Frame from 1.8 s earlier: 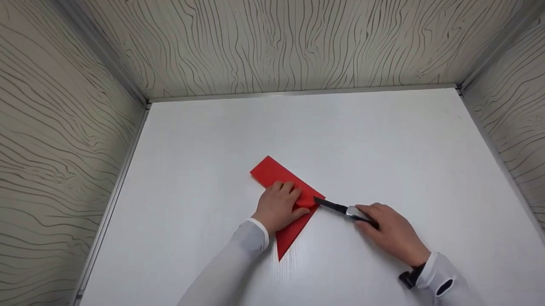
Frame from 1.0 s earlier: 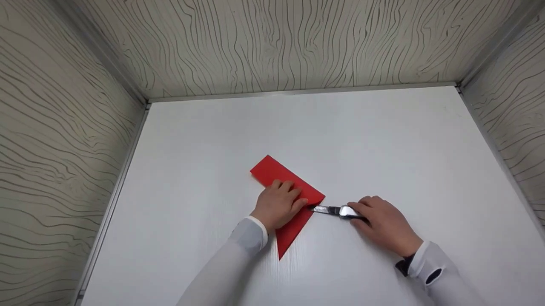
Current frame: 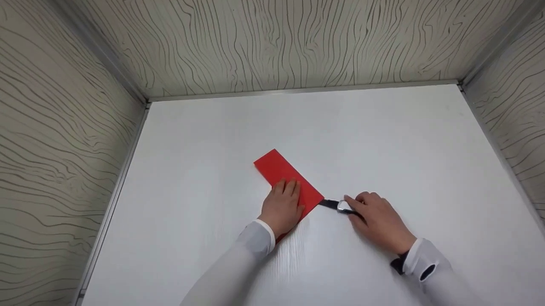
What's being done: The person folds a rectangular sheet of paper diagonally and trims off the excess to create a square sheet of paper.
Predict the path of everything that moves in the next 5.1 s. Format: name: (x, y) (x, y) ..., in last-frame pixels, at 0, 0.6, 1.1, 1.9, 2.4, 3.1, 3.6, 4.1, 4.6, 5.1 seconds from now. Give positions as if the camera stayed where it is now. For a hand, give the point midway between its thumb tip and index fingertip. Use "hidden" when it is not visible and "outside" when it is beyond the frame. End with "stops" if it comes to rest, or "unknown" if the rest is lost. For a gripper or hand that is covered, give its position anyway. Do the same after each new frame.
utility knife: (343, 207) (343, 206) (349, 204) (345, 204) (340, 203) (340, 203) (347, 199) (348, 199) (340, 198) (335, 195)
right hand: (354, 214) (355, 216) (360, 214) (357, 214) (351, 212) (352, 212) (357, 209) (359, 208) (352, 208) (346, 204)

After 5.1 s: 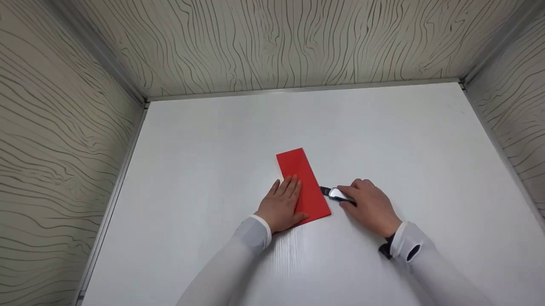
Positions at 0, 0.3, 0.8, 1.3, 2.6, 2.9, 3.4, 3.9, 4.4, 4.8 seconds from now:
utility knife: (336, 195) (336, 195) (343, 190) (343, 192) (337, 188) (342, 185) (341, 186) (338, 188) (337, 187) (343, 185)
large red paper sheet: (301, 191) (301, 192) (301, 192) (302, 193) (303, 193) (303, 193) (303, 195) (306, 201) stops
right hand: (347, 204) (347, 204) (353, 200) (354, 202) (347, 197) (352, 195) (351, 196) (348, 198) (348, 197) (353, 195)

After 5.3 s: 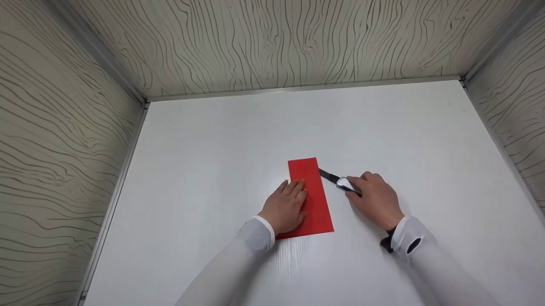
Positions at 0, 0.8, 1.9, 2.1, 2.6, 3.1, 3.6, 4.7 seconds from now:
utility knife: (344, 184) (335, 178) (335, 176) (345, 169) (361, 165) (409, 165) (412, 166) (413, 168)
right hand: (354, 193) (345, 188) (346, 185) (355, 180) (372, 176) (415, 176) (421, 178) (421, 179)

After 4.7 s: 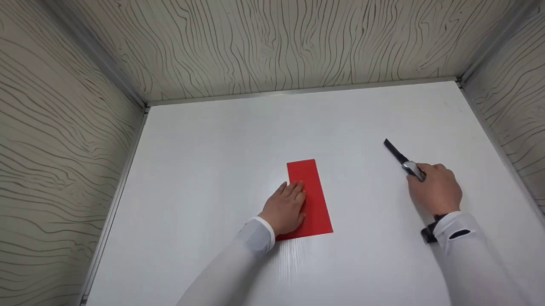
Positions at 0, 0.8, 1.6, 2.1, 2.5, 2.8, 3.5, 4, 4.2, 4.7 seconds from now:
narrow red paper strip: (308, 195) (308, 195) (308, 195) (308, 195) (310, 194) (311, 194) (334, 193) (361, 191) (370, 190) (376, 188)
right hand: (419, 179) (410, 174) (314, 215) (317, 218) (313, 220) (311, 222) (332, 219) (363, 214) (372, 212) (359, 205)

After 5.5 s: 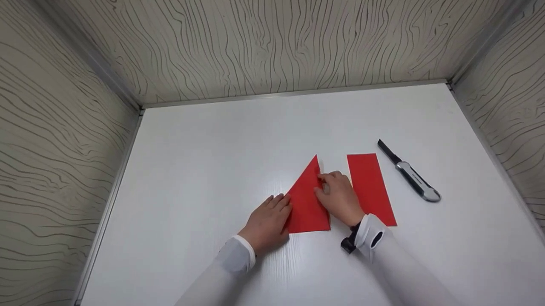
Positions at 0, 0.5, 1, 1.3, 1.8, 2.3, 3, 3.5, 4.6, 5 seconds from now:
large red paper sheet: (305, 204) (307, 204) (309, 201) (310, 200) (304, 194) stops
left hand: (298, 223) (300, 224) (295, 201) (301, 211) (280, 199) (271, 193) (275, 196) (277, 197) (277, 190) (296, 217)
right hand: (323, 191) (319, 192) (326, 189) (331, 189) (340, 187) (342, 191) (341, 193) (341, 195) (330, 188) (329, 189)

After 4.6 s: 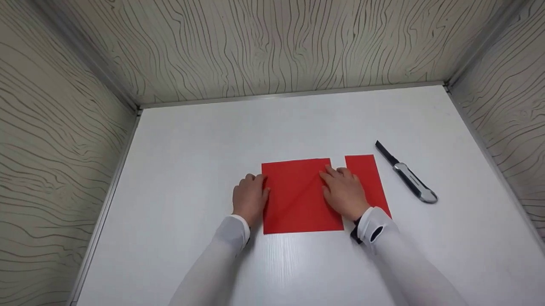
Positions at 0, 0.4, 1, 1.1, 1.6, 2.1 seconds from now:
left hand: (275, 191) (294, 218) (292, 230) stops
right hand: (328, 189) (327, 190) (325, 192) (318, 200) (306, 216) (323, 192)

